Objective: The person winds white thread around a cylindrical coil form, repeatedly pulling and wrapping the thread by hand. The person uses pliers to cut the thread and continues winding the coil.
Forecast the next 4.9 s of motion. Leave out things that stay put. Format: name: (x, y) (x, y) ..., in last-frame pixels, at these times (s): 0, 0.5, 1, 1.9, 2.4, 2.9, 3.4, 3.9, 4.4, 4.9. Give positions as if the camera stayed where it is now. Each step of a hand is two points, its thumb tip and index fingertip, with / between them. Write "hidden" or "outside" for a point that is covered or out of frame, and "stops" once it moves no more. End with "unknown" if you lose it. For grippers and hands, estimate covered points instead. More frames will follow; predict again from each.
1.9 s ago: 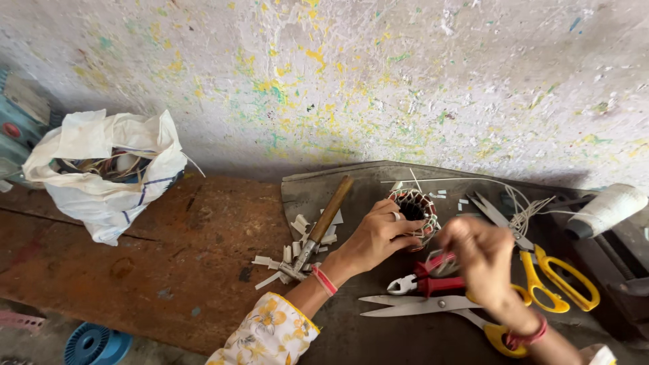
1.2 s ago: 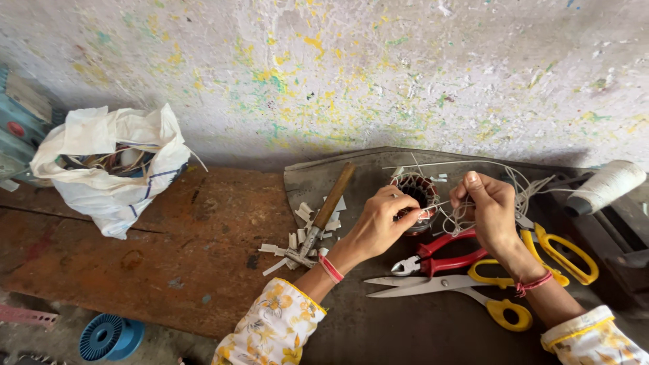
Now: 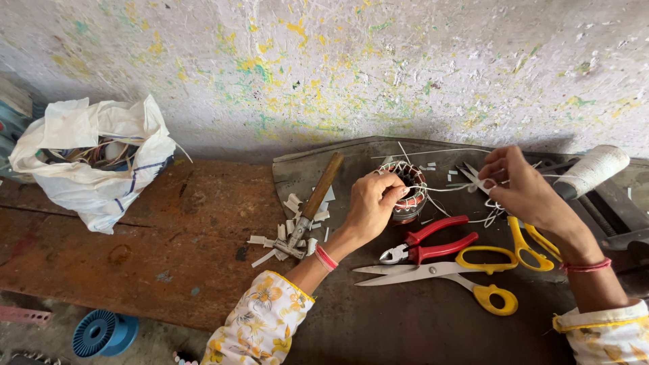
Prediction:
white thread: (458, 189) (453, 195) (457, 186) (450, 189) (446, 189) (453, 188) (436, 196) (437, 192) (436, 192) (430, 190)
right hand: (487, 190)/(488, 161) (472, 197)/(466, 184) (499, 177)/(486, 158) (466, 183)/(467, 179) (457, 191)/(459, 185) (478, 169)/(482, 164) (437, 219)/(440, 220) (430, 227)/(437, 231) (425, 225)/(434, 222) (423, 221)/(436, 219)

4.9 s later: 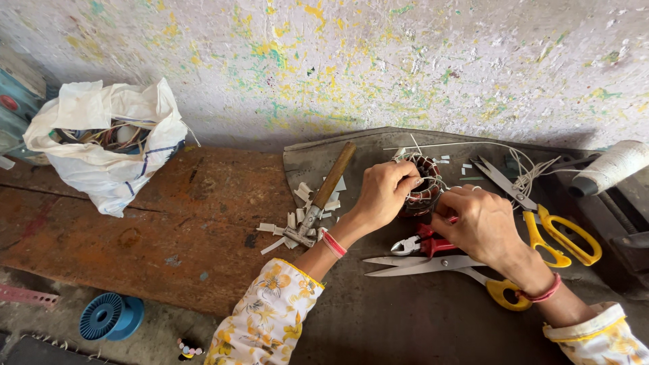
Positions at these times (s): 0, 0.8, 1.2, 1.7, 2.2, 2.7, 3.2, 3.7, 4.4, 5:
white thread: (442, 186) (443, 188) (443, 189) (419, 194) (416, 195) (425, 190) (425, 190) (415, 199) (418, 195) (420, 192)
left hand: (420, 179)/(413, 180) (414, 178)/(406, 179) (413, 177)/(405, 178) (409, 177)/(403, 177) (409, 177)/(404, 177) (406, 174)/(405, 175) (411, 176)/(405, 176) stops
right hand: (434, 217)/(448, 216) (409, 216)/(425, 223) (408, 214)/(420, 213) (431, 182)/(425, 172) (418, 183)/(424, 178) (448, 151)/(433, 165) (418, 203)/(420, 181) (426, 197)/(420, 195) (420, 195)/(427, 187) (420, 173)/(424, 168)

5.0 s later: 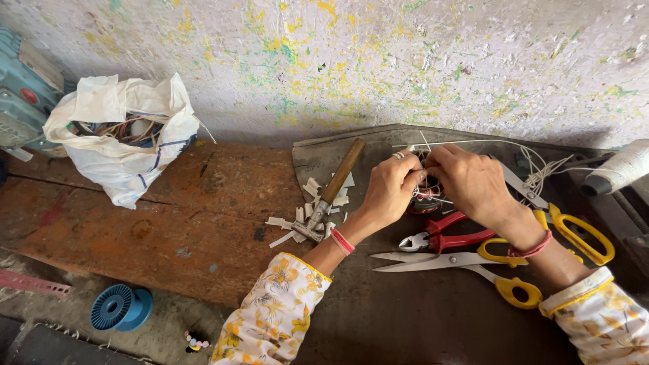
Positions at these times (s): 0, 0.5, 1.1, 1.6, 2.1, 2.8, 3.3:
white thread: (430, 190) (453, 192) (446, 203) (455, 200) (438, 206) (457, 198) (438, 200)
right hand: (431, 170)/(435, 165) (476, 221)/(480, 206) (461, 214)/(459, 214) (456, 190)/(463, 183) (437, 204)/(438, 201) (495, 153)/(499, 140) (433, 188)/(438, 182)

